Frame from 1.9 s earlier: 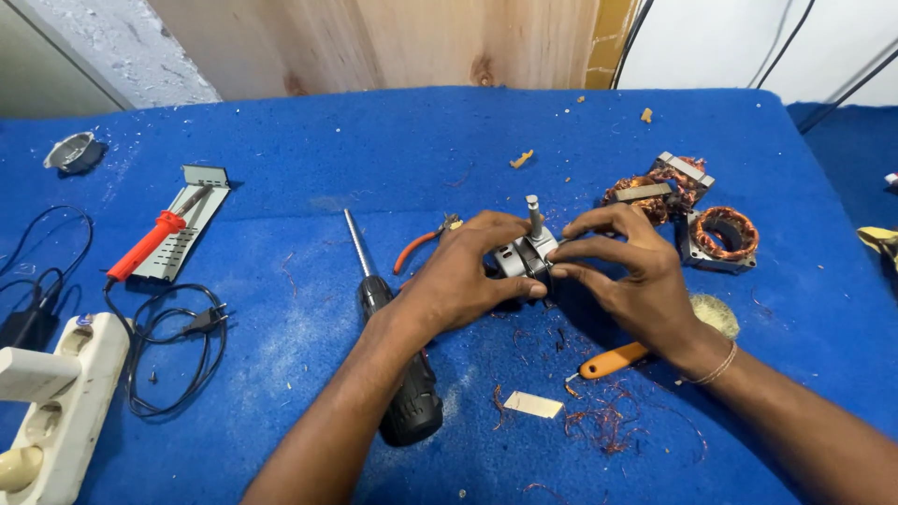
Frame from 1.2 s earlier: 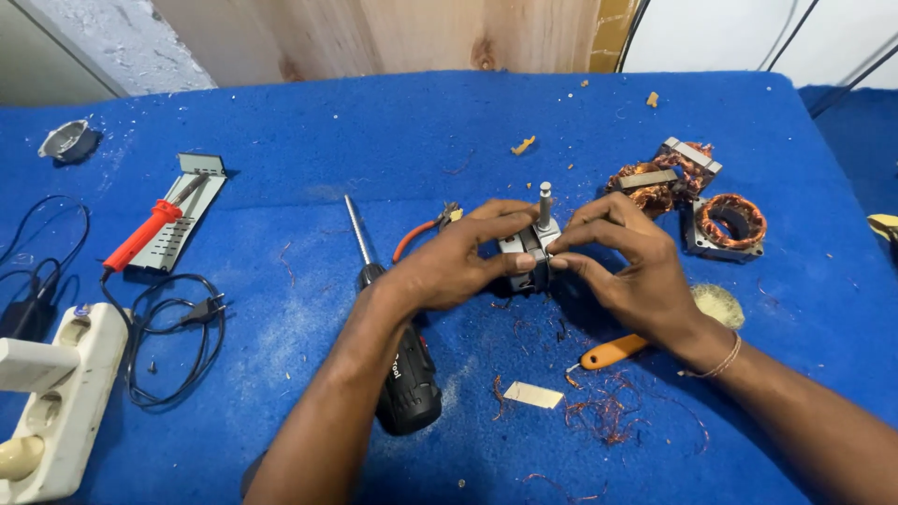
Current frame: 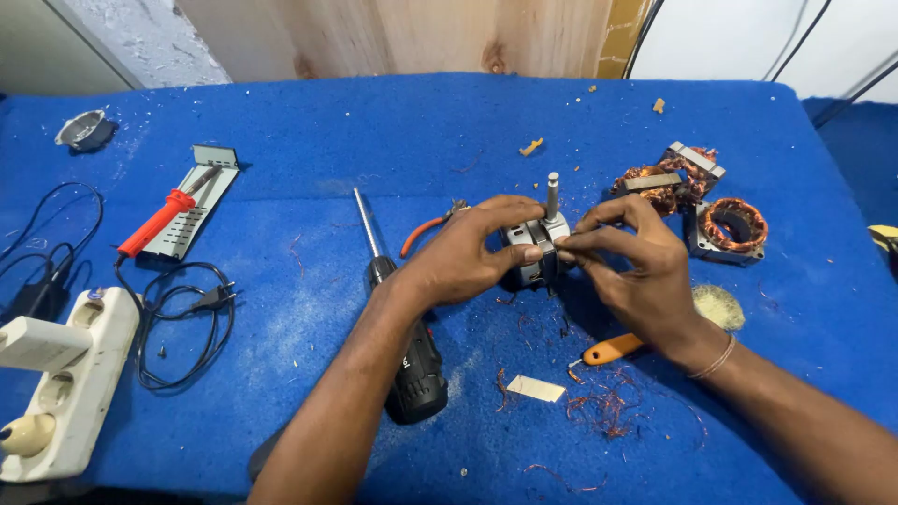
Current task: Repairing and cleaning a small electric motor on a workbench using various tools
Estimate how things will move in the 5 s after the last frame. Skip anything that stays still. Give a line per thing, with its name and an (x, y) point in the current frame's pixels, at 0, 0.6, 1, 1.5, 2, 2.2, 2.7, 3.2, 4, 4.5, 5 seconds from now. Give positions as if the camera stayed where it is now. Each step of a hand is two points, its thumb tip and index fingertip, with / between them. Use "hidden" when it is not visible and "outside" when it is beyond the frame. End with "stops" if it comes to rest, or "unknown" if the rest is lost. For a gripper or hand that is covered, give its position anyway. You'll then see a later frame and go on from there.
small silver electric motor: (537, 248) (535, 248) (532, 244) (533, 248) (534, 248) (533, 244) (530, 242) (532, 233) (531, 236) (525, 235) (523, 239)
orange-handled paintbrush: (633, 344) (633, 344) (633, 344) (633, 344) (633, 344) (633, 344) (633, 344) (633, 344) (633, 344) (633, 344) (660, 324)
left hand: (539, 251)/(553, 211) (534, 253)/(550, 213) (535, 244)/(547, 204) (532, 256)/(549, 212) (535, 252)/(547, 208) (529, 249)/(543, 205) (528, 235)/(539, 198) (526, 221)/(530, 190) (535, 233)/(541, 187) (526, 225)/(537, 192) (518, 223)/(529, 190)
right hand: (562, 245)/(565, 243) (557, 243)/(559, 240) (558, 240)/(554, 229) (557, 249)/(557, 238) (558, 244)/(561, 238) (560, 243)/(564, 230) (552, 242)/(554, 225) (539, 263)/(548, 211) (537, 260)/(541, 218) (569, 246)/(565, 233) (691, 369)/(652, 318)

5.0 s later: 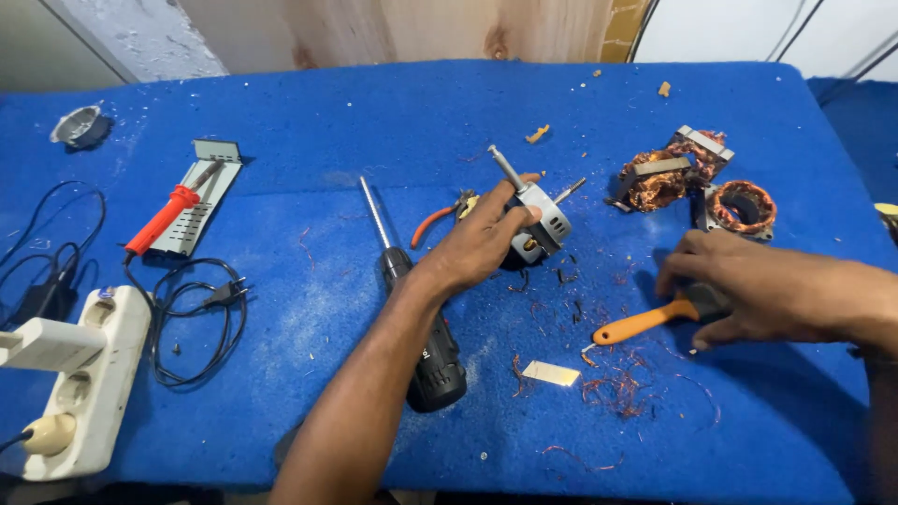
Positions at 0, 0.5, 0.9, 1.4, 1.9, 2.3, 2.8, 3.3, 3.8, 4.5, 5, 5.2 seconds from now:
orange-handled paintbrush: (679, 309) (711, 227) (650, 190) (597, 260) (634, 212) (598, 269) (681, 209) (666, 205) (651, 197) stops
tiny metal nut: hidden hidden hidden hidden hidden hidden hidden hidden (584, 318) (608, 253) (578, 249) (588, 246)
left hand: (534, 212)/(542, 179) (549, 231)/(547, 180) (552, 253)/(545, 183) (546, 247)/(540, 184) (545, 244)/(539, 184) (544, 254)/(538, 185) (546, 255)/(542, 186) (547, 258)/(541, 189) (548, 251)/(544, 186) (540, 255)/(546, 193) (552, 256)/(550, 193) (552, 256)/(549, 199)
right hand: (704, 352)/(665, 303) (716, 243)/(696, 245) (626, 234)/(624, 199) (589, 297)/(599, 306) (618, 255)/(612, 248) (574, 299)/(585, 314) (635, 229)/(637, 244) (641, 229)/(659, 228) (586, 309)/(582, 290) (613, 252)/(602, 253) (585, 251)/(578, 237) (595, 256)/(591, 236)

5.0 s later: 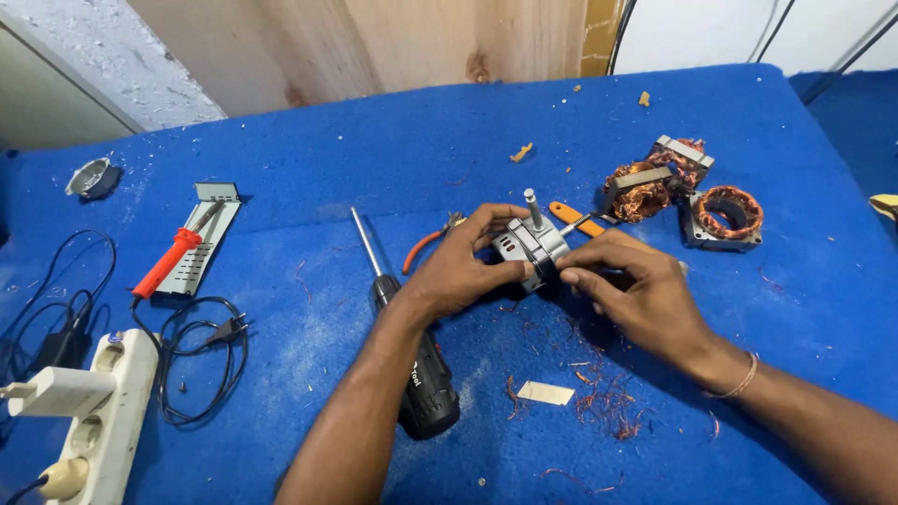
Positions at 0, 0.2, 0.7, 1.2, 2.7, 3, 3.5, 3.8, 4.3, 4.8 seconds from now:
tiny metal nut: (558, 268) (570, 264) (609, 237) (570, 249) (554, 251) stops
right hand: (566, 270)/(558, 256) (578, 273)/(572, 254) (619, 236)/(595, 235) (577, 253)/(573, 242) (560, 256)/(556, 237) stops

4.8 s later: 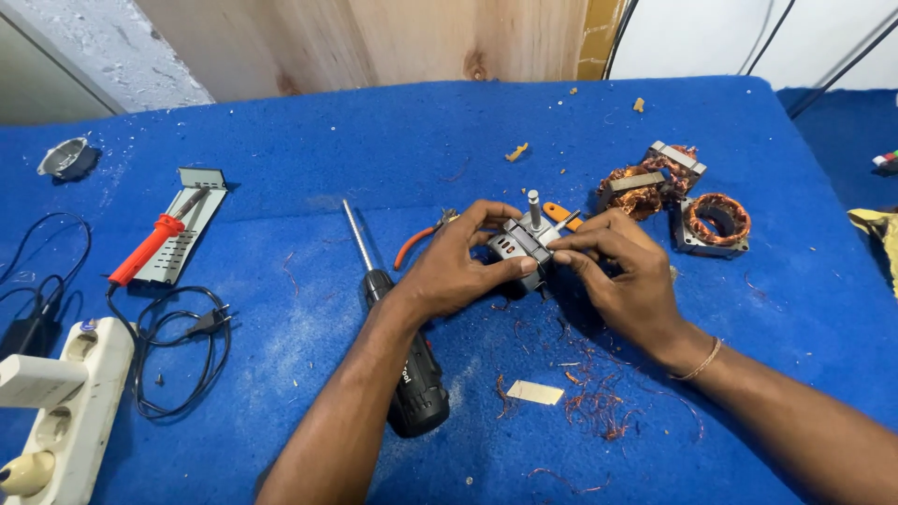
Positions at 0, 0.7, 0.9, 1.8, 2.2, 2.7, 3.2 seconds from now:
right hand: (555, 250)/(552, 239) (554, 246)/(551, 233) (554, 249)/(551, 239) (564, 236)/(566, 235) (563, 230)/(565, 237) (555, 239)/(565, 242) (552, 267)/(565, 237)

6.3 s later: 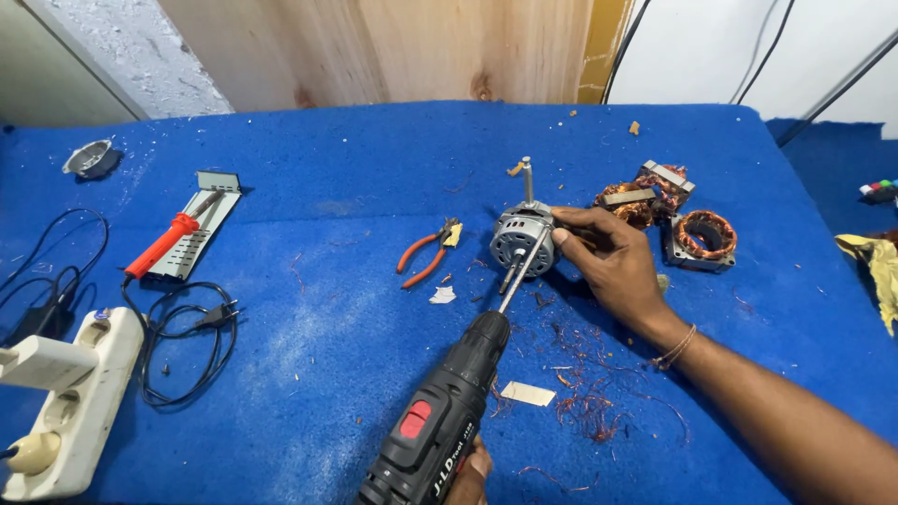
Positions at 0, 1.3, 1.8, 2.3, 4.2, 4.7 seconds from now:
black cordless drill: hidden hidden (457, 423) (459, 425) (475, 429) (342, 427)
right hand: (551, 237)/(554, 218) (555, 238)/(555, 218) (556, 241)/(555, 219) (557, 241)/(556, 223) (559, 247)/(554, 216) (523, 291)/(541, 209)

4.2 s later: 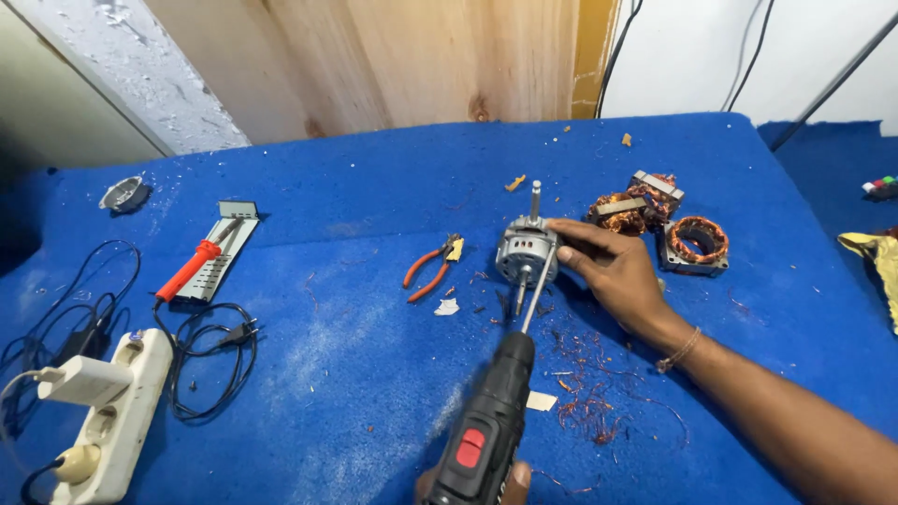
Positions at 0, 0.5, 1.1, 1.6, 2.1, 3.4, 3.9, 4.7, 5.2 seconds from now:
small silver electric motor: (528, 252) (532, 259) (641, 233) (535, 322) (526, 301) (523, 307) stops
black cordless drill: (484, 435) (354, 435) (361, 406) (314, 417) stops
stator with tangled copper windings: (620, 212) (620, 212) (620, 212) (620, 212) (620, 212) (584, 243) (605, 243) (600, 244) (594, 246)
copper-wound stator with silver edge: (654, 195) (654, 195) (654, 195) (654, 195) (654, 195) (613, 202) (618, 204) (613, 202) (616, 209)
left hand: (524, 467)/(485, 432) (316, 474)/(326, 421) (344, 430)/(340, 356) (561, 363)/(538, 274) (542, 333)/(547, 272) (529, 340)/(538, 276) (515, 333)/(532, 273) (421, 232)/(431, 234) (493, 287)/(490, 253)
right hand: (558, 256)/(551, 227) (525, 299)/(539, 220) (682, 222)/(640, 191) (556, 345)/(533, 282) (666, 202)/(657, 201) (606, 236)/(600, 207) (615, 242)/(607, 210) (628, 236)/(611, 214) (630, 225)/(627, 222)

